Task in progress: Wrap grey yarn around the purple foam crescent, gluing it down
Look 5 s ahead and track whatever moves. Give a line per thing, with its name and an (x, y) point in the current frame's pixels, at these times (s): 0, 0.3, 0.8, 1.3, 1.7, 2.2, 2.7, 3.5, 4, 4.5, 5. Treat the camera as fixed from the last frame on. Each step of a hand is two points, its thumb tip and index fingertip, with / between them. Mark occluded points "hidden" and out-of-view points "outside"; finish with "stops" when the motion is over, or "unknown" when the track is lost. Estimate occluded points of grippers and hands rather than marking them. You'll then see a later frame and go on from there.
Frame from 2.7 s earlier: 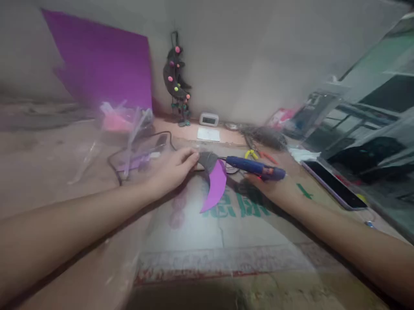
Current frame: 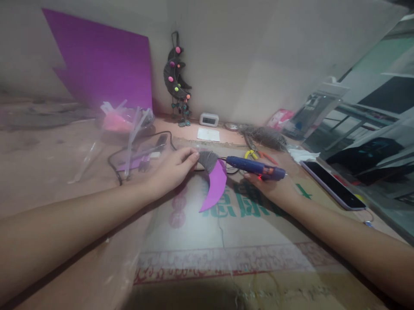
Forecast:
purple foam crescent: (216, 176) (216, 176) (216, 176) (218, 176) (218, 175) (219, 177) (219, 178) (217, 174) (216, 171) (217, 174) (218, 185)
blue hot glue gun: (257, 169) (258, 168) (258, 168) (269, 152) (243, 125) (223, 128) stops
grey yarn strand: hidden (220, 227) (220, 227) (220, 227) (220, 227) (220, 227) (220, 227) (227, 173) (228, 166) (232, 164) (231, 162)
left hand: (199, 154)/(195, 166) (199, 154)/(196, 166) (199, 155)/(196, 166) (199, 154)/(194, 166) (200, 154)/(196, 166) (200, 156)/(199, 166) (202, 157)/(200, 166) (199, 154)/(196, 166) (196, 152)/(192, 165) (199, 154)/(194, 166) (205, 163)/(200, 175)
right hand: (243, 173)/(252, 176) (244, 172)/(250, 176) (244, 171)/(252, 175) (257, 156)/(253, 168) (233, 131)/(235, 132) (222, 132)/(224, 132) (232, 136)/(223, 126) (232, 174)/(231, 174) (234, 166)/(232, 169) (237, 165)/(234, 168) (235, 162)/(231, 165)

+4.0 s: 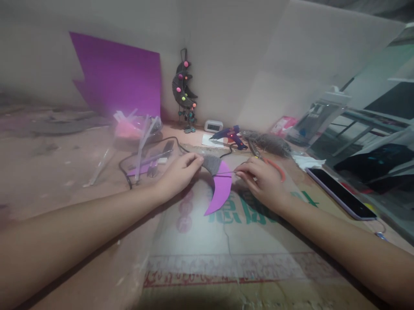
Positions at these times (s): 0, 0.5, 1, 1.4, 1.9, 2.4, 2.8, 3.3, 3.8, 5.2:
purple foam crescent: (221, 177) (223, 180) (224, 192) (225, 194) (224, 180) (224, 173) (221, 169) (223, 170) (222, 169) (225, 173)
left hand: (203, 158)/(199, 171) (205, 161)/(201, 173) (211, 169)/(206, 181) (213, 172)/(205, 182) (205, 160)/(201, 172) (218, 180)/(213, 184) (213, 173)/(212, 180) (215, 175)/(210, 184) stops
right hand: (240, 173)/(237, 175) (243, 172)/(240, 175) (240, 169)/(236, 171) (239, 170)/(234, 171) (237, 170)/(237, 182) (229, 175)/(230, 191) (229, 176)/(233, 188) (240, 168)/(236, 155) (235, 169)/(232, 165) (236, 169)/(232, 156)

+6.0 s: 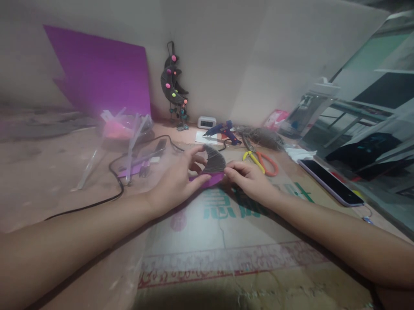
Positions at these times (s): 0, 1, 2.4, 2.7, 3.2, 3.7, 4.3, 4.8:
grey yarn strand: (225, 171) (224, 167) (224, 166) (223, 166) (222, 174) (218, 180) (223, 174) (222, 175)
left hand: (207, 175)/(203, 151) (203, 170)/(205, 170) (202, 170)/(205, 169) (203, 171)/(205, 170) (204, 173)/(206, 173) (208, 182)/(210, 178) (205, 175)/(208, 174) (205, 174)/(208, 173)
right hand: (224, 170)/(226, 180) (229, 162)/(228, 166) (231, 165)/(228, 163) (226, 167)/(222, 165) (221, 175)/(219, 154) (217, 182)/(219, 183) (221, 173)/(216, 175) (220, 177)/(218, 177)

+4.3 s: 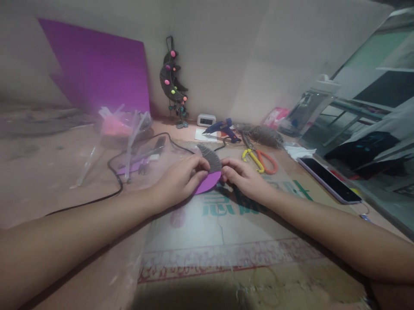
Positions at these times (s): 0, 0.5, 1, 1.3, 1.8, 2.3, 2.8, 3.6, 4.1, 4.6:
purple foam crescent: (214, 172) (213, 173) (214, 174) (214, 173) (213, 175) (213, 172) (213, 172) (214, 181) stops
left hand: (205, 173)/(207, 171) (204, 172)/(207, 171) (206, 173)/(208, 173) (206, 173)/(208, 172) (206, 174)/(207, 174) (206, 168)/(204, 170) (205, 164)/(204, 171) (200, 161)/(203, 162) (201, 160)/(205, 154) (200, 163)/(206, 156)
right hand: (220, 170)/(215, 172) (219, 174)/(217, 174) (219, 174)/(219, 176) (220, 173)/(219, 175) (219, 175)/(220, 179) (221, 169)/(224, 176) (221, 171)/(225, 178) (221, 173)/(227, 180) (223, 169)/(228, 176) (221, 169)/(225, 176)

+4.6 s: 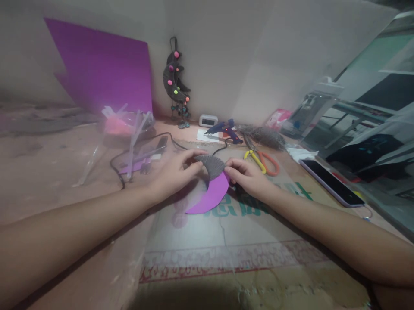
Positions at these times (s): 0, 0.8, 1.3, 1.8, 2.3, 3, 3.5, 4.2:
purple foam crescent: (217, 180) (220, 168) (220, 168) (209, 141) (210, 142) (209, 139) (211, 141) (213, 147)
grey yarn strand: (225, 169) hidden hidden (219, 174) (226, 171) (234, 162) (234, 170) (234, 170)
left hand: (202, 163)/(208, 156) (201, 155)/(197, 145) (210, 165)/(201, 176) (196, 149)/(190, 159) stops
right hand: (223, 170)/(227, 176) (223, 173)/(227, 174) (229, 173)/(227, 174) (232, 171)/(226, 164) (242, 171)/(238, 170) (260, 176)/(256, 174) unknown

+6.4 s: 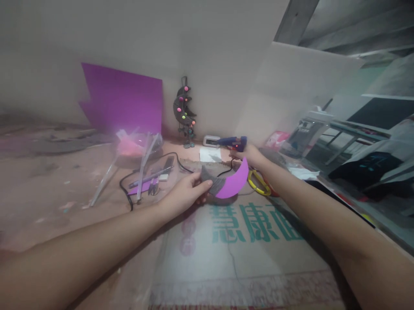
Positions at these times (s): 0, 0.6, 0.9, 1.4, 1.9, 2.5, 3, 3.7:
purple foam crescent: (228, 185) (220, 174) (221, 169) stops
blue hot glue gun: (232, 143) (260, 172) (253, 193) stops
left hand: (213, 182)/(210, 187) (206, 177)/(201, 184) (203, 175)/(200, 182) stops
right hand: (231, 153)/(232, 151) (250, 178)/(252, 176) (243, 200)/(245, 197) (241, 198)/(243, 195) (240, 198)/(249, 199) stops

